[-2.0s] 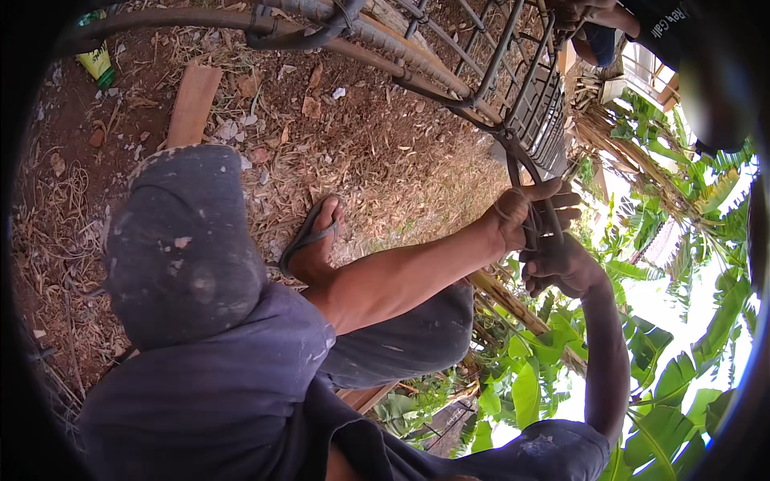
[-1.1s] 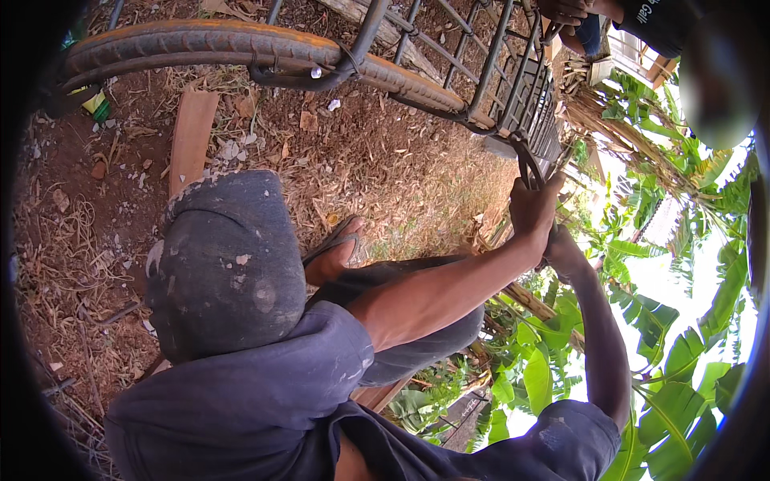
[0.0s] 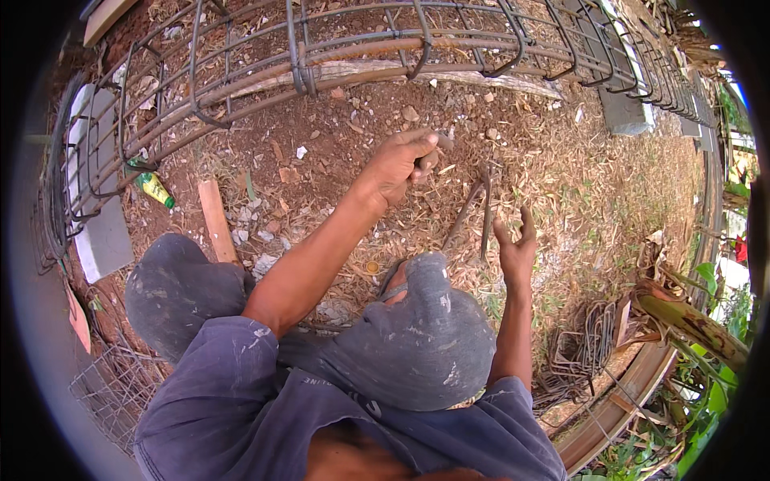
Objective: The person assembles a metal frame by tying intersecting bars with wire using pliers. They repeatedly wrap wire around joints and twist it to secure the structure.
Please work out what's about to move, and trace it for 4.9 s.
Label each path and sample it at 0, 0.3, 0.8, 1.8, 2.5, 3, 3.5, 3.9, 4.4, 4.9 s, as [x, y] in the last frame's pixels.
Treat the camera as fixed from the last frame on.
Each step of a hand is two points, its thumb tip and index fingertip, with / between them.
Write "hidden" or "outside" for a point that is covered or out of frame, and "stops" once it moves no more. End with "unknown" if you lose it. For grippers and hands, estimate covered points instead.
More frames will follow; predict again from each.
thin tie wire: [440, 150] [445, 157] [424, 154] [499, 53] [508, 38] [512, 59] [486, 47] [494, 47] [492, 48] [487, 43]
left hand: [434, 139]/[448, 149] [434, 118]/[447, 122] [421, 116]/[428, 120] [503, 38]/[476, 38] [514, 7]/[487, 9] [488, 75]/[496, 70] [457, 41]/[463, 47] [472, 42]/[480, 56] [458, 45]/[463, 54] [462, 43]/[454, 44]
right hand: [492, 222]/[515, 207] [440, 181]/[428, 178] [421, 198]/[420, 210] [498, 72]/[485, 53] [496, 63]/[483, 57] [496, 62]/[483, 56] [480, 53]/[484, 58] [485, 55]/[490, 62] [487, 55]/[493, 61] [489, 51]/[482, 63]

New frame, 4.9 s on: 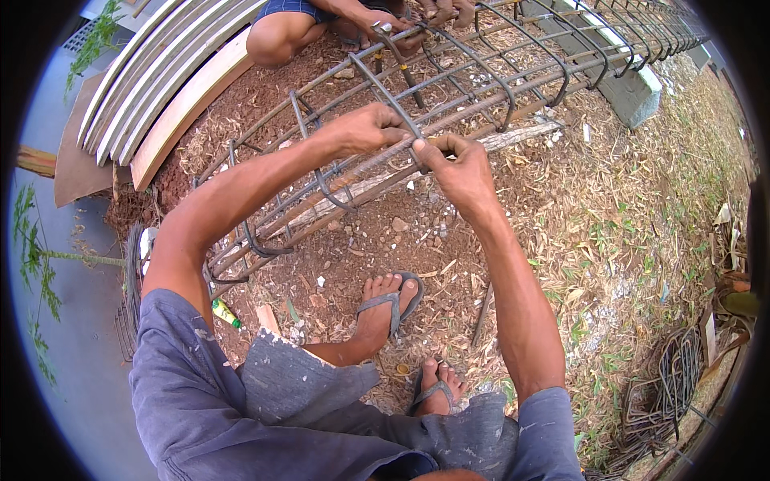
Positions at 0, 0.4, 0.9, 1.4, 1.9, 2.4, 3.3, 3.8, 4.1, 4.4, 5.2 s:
long-handled steel pliers: [482, 313] [482, 313] [482, 313] [482, 313] [482, 313] [513, 288] [442, 129] [440, 182] [454, 173] [443, 179] [453, 180]
thin tie wire: [413, 138] [419, 144] [432, 152] [430, 123] [445, 162] [470, 189] [498, 182] [458, 224] hidden hidden hidden
left hand: [404, 143]/[403, 144] [398, 141]/[403, 133] [430, 131]/[444, 97] [426, 139]/[429, 92] [437, 161]/[442, 111] [471, 199]/[471, 177] [470, 154]/[495, 143] [458, 149]/[507, 144] [483, 120]/[498, 142] [462, 150]/[494, 156] [482, 153]/[510, 143]
right hand: [416, 146]/[425, 157] [428, 151]/[430, 151] [451, 156]/[444, 155] [443, 113]/[446, 111] [515, 200]/[517, 193] [510, 319]/[525, 299] [563, 108]/[498, 104] [497, 232]/[511, 255] [541, 253]/[550, 186] [492, 256]/[507, 271] [507, 246]/[521, 238]

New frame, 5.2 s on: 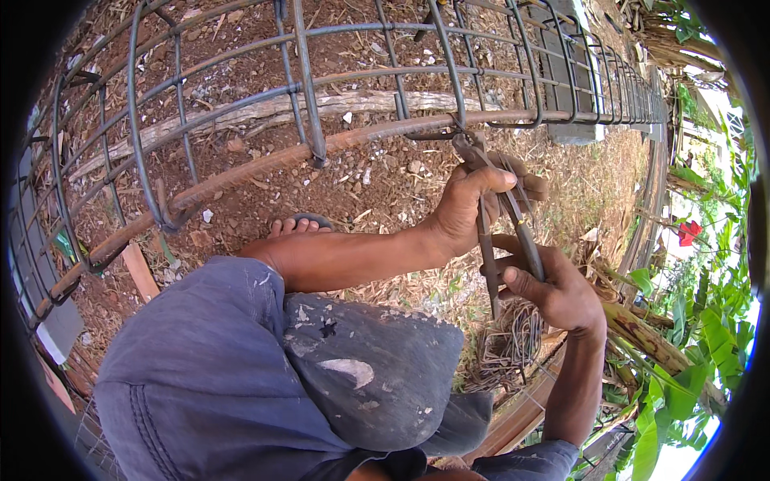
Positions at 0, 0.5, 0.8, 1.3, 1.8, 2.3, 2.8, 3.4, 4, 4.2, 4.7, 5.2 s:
long-handled steel pliers: [497, 210] [514, 212] [516, 194] [466, 209] [484, 206] [521, 201] [498, 176] [502, 286] [500, 241] [499, 229] stops
thin tie wire: hidden hidden hidden hidden hidden hidden hidden [510, 233] [477, 195] [482, 170] [494, 166] [503, 79]
left hand: [507, 175]/[524, 170] [514, 138]/[515, 163] [533, 161]/[521, 184] [492, 209]/[510, 215] [495, 211]/[503, 201] [531, 167]/[537, 178] [523, 161]/[518, 181] [514, 225]/[507, 231] [485, 169]/[489, 167] [489, 162]/[490, 157] [514, 153]/[508, 138] [535, 63]/[513, 46]
right hand: [501, 271]/[492, 249] [515, 299]/[526, 269] [535, 256]/[542, 239] [439, 270]/[439, 267] [475, 264]/[466, 284] [521, 268]/[569, 230] [525, 252]/[531, 251] [508, 313]/[476, 307] [503, 211]/[512, 195] [461, 200]/[480, 175] [481, 188]/[466, 193] [497, 112]/[482, 99]

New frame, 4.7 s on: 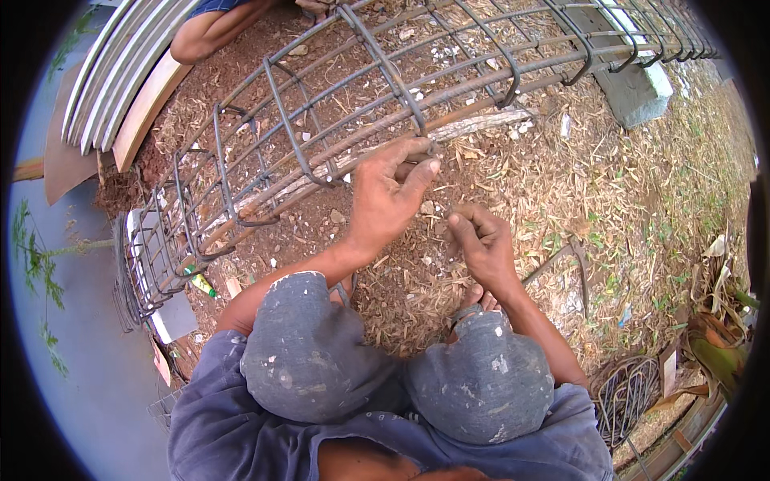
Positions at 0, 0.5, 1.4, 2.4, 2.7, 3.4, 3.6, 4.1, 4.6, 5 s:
thin tie wire: [443, 186] [419, 89] [412, 89] [415, 107] [415, 106] [431, 122] [436, 121] [407, 113] [437, 138] [454, 196]
left hand: [434, 163]/[432, 148] [420, 50]/[403, 50] [403, 88]/[401, 91] [403, 112]/[406, 105] [394, 108]/[400, 96] [415, 111]/[411, 100] [429, 118]/[431, 109] [424, 114]/[424, 68] [429, 116]/[428, 80] [395, 114]/[401, 72]
right hand: [453, 216]/[447, 224] [432, 125]/[423, 118] [422, 126]/[414, 131] [416, 129]/[424, 131] [421, 134]/[426, 133] [447, 145]/[445, 141] [448, 133]/[441, 128] [439, 116]/[434, 119] [453, 172]/[455, 163] [569, 239]/[596, 236]

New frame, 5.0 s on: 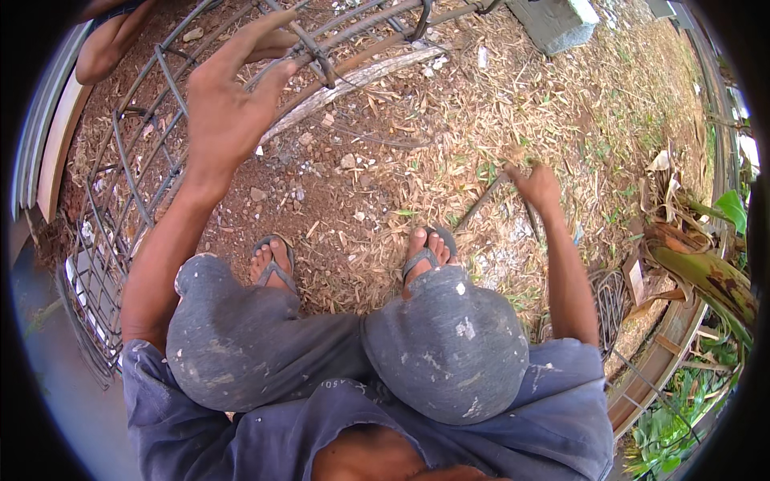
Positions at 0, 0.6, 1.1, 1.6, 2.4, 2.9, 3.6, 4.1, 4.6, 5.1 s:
long-handled steel pliers: [505, 192] [496, 186] [547, 138] [396, 9] [430, 51] [445, 79] [409, 92] [408, 1] outside [449, 39]
thin tie wire: [367, 135] [367, 135] [367, 135] [395, 101] hidden hidden hidden hidden hidden hidden
left hand: [289, 62]/[290, 17] [390, 191]/[393, 188] [384, 76]/[416, 66] [372, 44]/[398, 25] outside [452, 69]/[442, 77] [361, 33]/[425, 39] outside outside [348, 20]/outside
right hand: [503, 167]/[531, 161] [478, 190]/[471, 185] [537, 147]/[537, 144] [483, 6]/outside [516, 111]/[530, 39] [485, 163]/[486, 155] [452, 92]/[481, 137] [553, 51]/outside unknown

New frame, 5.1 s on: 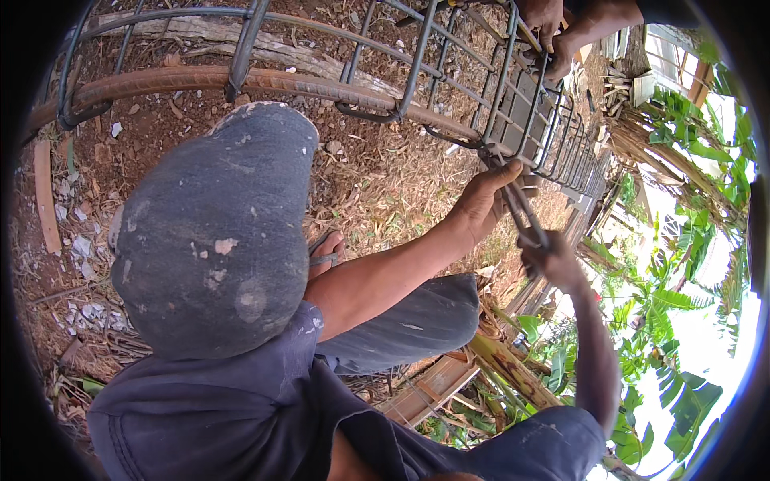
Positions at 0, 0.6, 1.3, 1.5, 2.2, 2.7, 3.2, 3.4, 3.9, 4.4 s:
long-handled steel pliers: [517, 204] [497, 213] [564, 152] [543, 171] [515, 177] [499, 243] [446, 231] stops
thin tie wire: hidden hidden hidden hidden hidden [500, 208] [459, 200] [458, 184] [452, 221] [465, 205]
left hand: [517, 161]/[527, 167] [519, 176]/[512, 200] [543, 107]/[564, 134] [532, 135]/[548, 158] [535, 163]/[531, 171] [508, 211]/[512, 209] [455, 206]/[450, 202] [452, 191]/[455, 177] [468, 205]/[472, 200] [482, 199]/[480, 185]
right hand: [522, 247]/[520, 248] [490, 257]/[470, 255] [604, 161]/[620, 160] [579, 206]/[586, 224] [534, 244]/[544, 230] [483, 275]/[463, 280] [439, 258]/[430, 237] [439, 248]/[443, 243] [463, 227]/[455, 226] [452, 213]/[443, 200]

